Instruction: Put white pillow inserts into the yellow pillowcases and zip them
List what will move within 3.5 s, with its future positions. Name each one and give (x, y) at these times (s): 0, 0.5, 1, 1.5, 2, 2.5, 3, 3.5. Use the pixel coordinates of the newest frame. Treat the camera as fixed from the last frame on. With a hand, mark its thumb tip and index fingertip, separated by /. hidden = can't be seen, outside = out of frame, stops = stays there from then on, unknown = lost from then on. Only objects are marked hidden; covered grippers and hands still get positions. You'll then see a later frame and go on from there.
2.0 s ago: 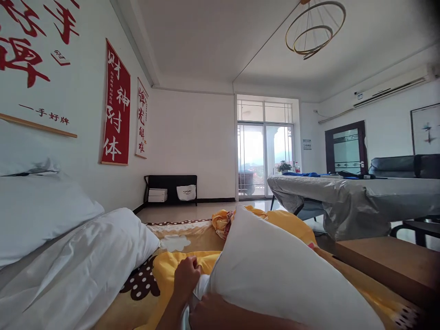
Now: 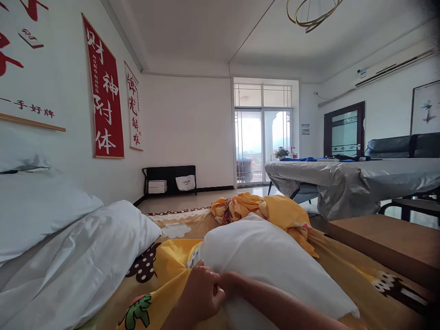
white pillow insert: (268, 270) (260, 273) (261, 264) (270, 261) (273, 263) (282, 273) (270, 283) (268, 278)
yellow printed pillowcase: (168, 280) (172, 270) (176, 257) (168, 259) (165, 267) (168, 270) (174, 270) (171, 276)
left hand: (218, 294)/(219, 300) (207, 309)/(209, 312) (202, 294)/(204, 295) (205, 241)/(208, 239) (208, 253)/(211, 254) (214, 240)/(216, 243) (209, 280)/(218, 266) (209, 323)/outside

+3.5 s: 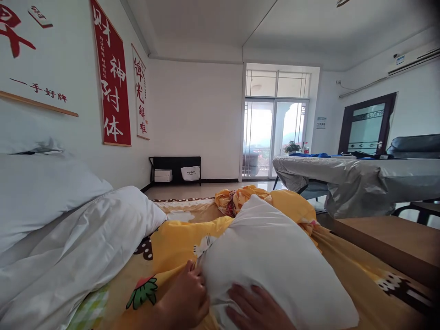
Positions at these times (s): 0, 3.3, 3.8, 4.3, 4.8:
white pillow insert: (268, 266) (264, 268) (266, 269) (266, 276) (274, 295)
yellow printed pillowcase: (175, 257) (182, 259) (177, 245) (178, 251) (181, 261)
left hand: (209, 300)/(202, 307) (173, 241)/(171, 240) (148, 275)/(145, 272) unknown
right hand: outside/(221, 309) (261, 212)/(262, 215) (282, 233)/(279, 223) (244, 223)/(246, 205) (243, 257)/(252, 241)

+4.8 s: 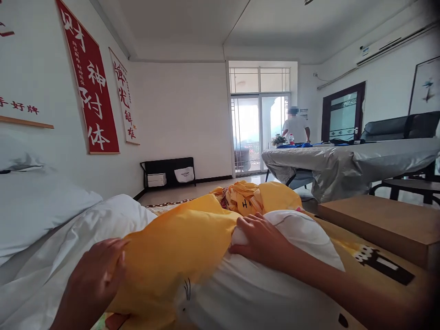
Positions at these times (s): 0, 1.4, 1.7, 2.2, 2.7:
white pillow insert: (258, 280) (283, 269) (281, 266) (263, 266) (255, 274)
yellow printed pillowcase: (172, 261) (194, 275) (200, 274) (188, 243) (197, 244)
right hand: (230, 250)/(238, 233) (220, 240)/(192, 209) (214, 248)/(210, 244) (218, 217)/(222, 217) (227, 241)/(222, 241)

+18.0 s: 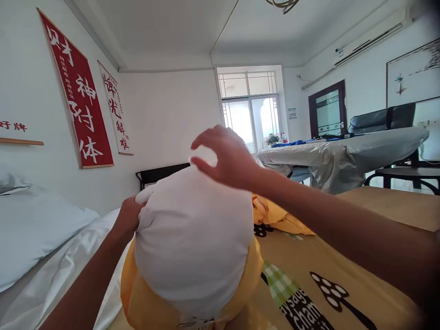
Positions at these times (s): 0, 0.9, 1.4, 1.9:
white pillow insert: hidden (205, 218) (207, 213) (191, 209)
right hand: (192, 170)/(194, 167) (173, 304)/(167, 287) (149, 266)/(157, 261) (172, 254)/(176, 252)

